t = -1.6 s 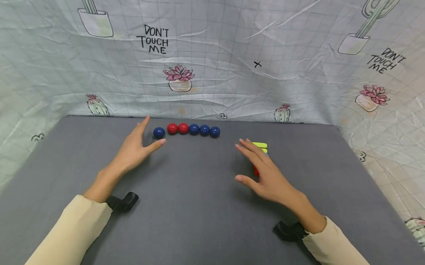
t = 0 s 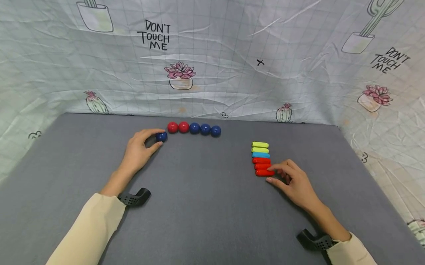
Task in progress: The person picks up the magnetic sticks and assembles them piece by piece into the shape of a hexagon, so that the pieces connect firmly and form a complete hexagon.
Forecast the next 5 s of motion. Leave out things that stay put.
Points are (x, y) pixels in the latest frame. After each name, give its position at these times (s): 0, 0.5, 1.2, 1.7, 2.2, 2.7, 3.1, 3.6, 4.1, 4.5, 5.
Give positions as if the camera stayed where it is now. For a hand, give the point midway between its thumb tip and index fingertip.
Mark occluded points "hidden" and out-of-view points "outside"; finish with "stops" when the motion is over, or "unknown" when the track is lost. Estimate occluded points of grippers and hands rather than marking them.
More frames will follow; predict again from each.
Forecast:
blue magnetic ball: (161, 136) (159, 139) (160, 135) (179, 141) (195, 157) (198, 163) (198, 166) (201, 171) (201, 170) (201, 172) (191, 172)
red magnetic stick: (264, 173) (265, 175) (267, 170) (259, 165) (244, 165) (228, 164) (219, 169) (218, 171) (218, 171) (218, 171) (206, 166)
left hand: (161, 137) (160, 139) (162, 136) (180, 141) (198, 158) (201, 163) (200, 165) (203, 170) stops
right hand: (269, 177) (269, 178) (270, 174) (260, 169) (245, 169) (228, 167) (220, 171) (219, 174) (219, 173) (219, 172) (209, 166)

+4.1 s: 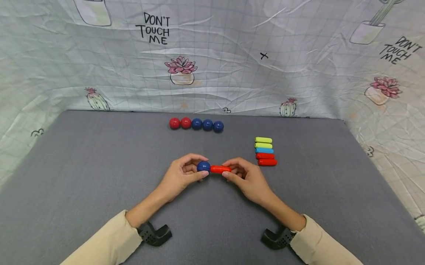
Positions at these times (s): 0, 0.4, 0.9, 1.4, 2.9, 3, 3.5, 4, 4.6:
blue magnetic ball: (204, 168) (203, 169) (194, 170) (188, 168) (188, 167) (188, 168) (186, 168) stops
red magnetic stick: (221, 169) (220, 169) (210, 164) (204, 159) (204, 161) (204, 161) (203, 161) stops
blue magnetic ball: (218, 127) (218, 127) (218, 127) (218, 127) (217, 136) (218, 138) (222, 150) (222, 150) (219, 152)
right hand: (222, 171) (222, 169) (211, 163) (213, 144) (213, 134) (214, 136) (219, 146) (219, 148) (217, 151)

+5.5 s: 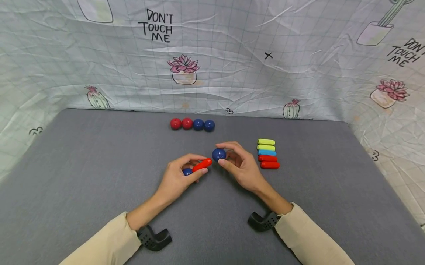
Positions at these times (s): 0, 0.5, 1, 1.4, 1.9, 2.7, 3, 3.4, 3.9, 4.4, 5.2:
blue magnetic ball: (188, 172) (188, 172) (188, 173) (187, 174) (187, 189) (188, 189) (186, 190) (186, 192) (188, 194) (194, 197) (194, 197)
red magnetic stick: (203, 164) (203, 164) (202, 165) (202, 166) (198, 176) (195, 172) (194, 174) (193, 175) (194, 177) (197, 178) (197, 179)
blue magnetic ball: (219, 155) (219, 154) (216, 156) (215, 156) (210, 161) (202, 155) (201, 156) (200, 157) stops
red magnetic stick: (270, 165) (270, 165) (270, 165) (270, 165) (270, 165) (268, 164) (267, 164) (272, 169) (275, 168) (274, 168) (254, 156)
left hand: (205, 166) (206, 165) (205, 166) (205, 167) (203, 163) (202, 156) (200, 156) (199, 157) stops
right hand: (217, 154) (217, 155) (215, 156) (213, 156) (208, 160) (253, 163) (268, 161) (273, 163) (275, 167) (274, 170) (254, 158)

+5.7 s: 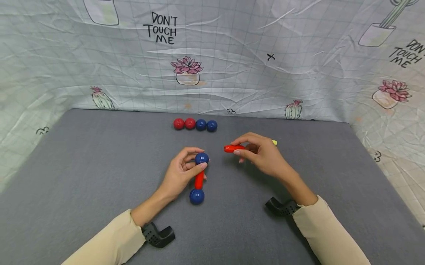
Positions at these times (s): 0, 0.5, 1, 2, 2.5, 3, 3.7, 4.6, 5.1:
blue magnetic ball: (197, 197) (197, 196) (197, 197) (211, 204) (210, 205) (208, 204) (203, 205) stops
red magnetic stick: (200, 178) (199, 179) (199, 178) (207, 184) (206, 185) (203, 185) (199, 187) stops
blue magnetic ball: (202, 159) (202, 159) (201, 159) (203, 165) (201, 167) (199, 167) (197, 170) stops
red magnetic stick: (234, 149) (220, 151) (218, 153) (215, 154) (212, 155) (210, 153) (202, 154) stops
blue magnetic ball: (212, 126) (212, 126) (212, 126) (212, 126) (212, 126) (212, 126) (212, 126) (212, 126) (214, 139)
right hand: (233, 150) (218, 151) (215, 153) (212, 150) (210, 150) (243, 148) (242, 143) (207, 127) (210, 138)

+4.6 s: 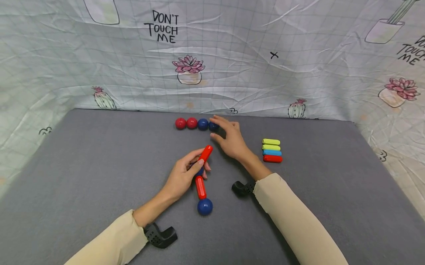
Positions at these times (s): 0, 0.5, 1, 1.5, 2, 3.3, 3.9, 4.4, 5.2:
blue magnetic ball: (205, 207) (204, 207) (205, 207) (205, 206) (204, 207) (200, 208) (205, 214) (226, 212) (236, 208)
red magnetic stick: (201, 187) (200, 187) (201, 187) (201, 187) (200, 188) (198, 188) (199, 194) (213, 197) (221, 197)
blue magnetic ball: (199, 171) (199, 171) (199, 171) (198, 171) (196, 169) (194, 169) (196, 177) (201, 182) (205, 187)
red magnetic stick: (206, 155) (206, 154) (205, 155) (205, 154) (205, 155) (207, 157) (205, 160) (205, 164) (205, 167)
blue magnetic ball: (214, 126) (216, 139) (221, 140) (220, 140) (219, 142) (218, 144) (213, 147) (208, 147) (203, 150)
right hand: (209, 127) (212, 138) (218, 140) (215, 142) (214, 144) (213, 146) (211, 147) stops

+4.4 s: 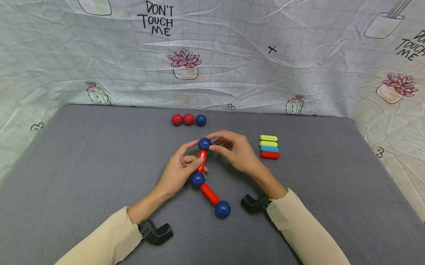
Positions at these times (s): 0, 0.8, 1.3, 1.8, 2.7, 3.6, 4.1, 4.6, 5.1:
blue magnetic ball: (222, 210) (232, 206) (231, 206) (229, 208) stops
blue magnetic ball: (197, 180) (202, 184) (199, 185) stops
red magnetic stick: (202, 161) (201, 164) (199, 167) stops
blue magnetic ball: (205, 144) (200, 147) (197, 148) (197, 149) stops
yellow-green magnetic stick: (268, 138) (268, 138) (268, 138) (268, 138) (268, 138) (271, 134) (260, 132) (235, 138) (223, 144)
right hand: (207, 144) (205, 144) (241, 130) (276, 131) (274, 137) (275, 133) (263, 131) (240, 138) (226, 142)

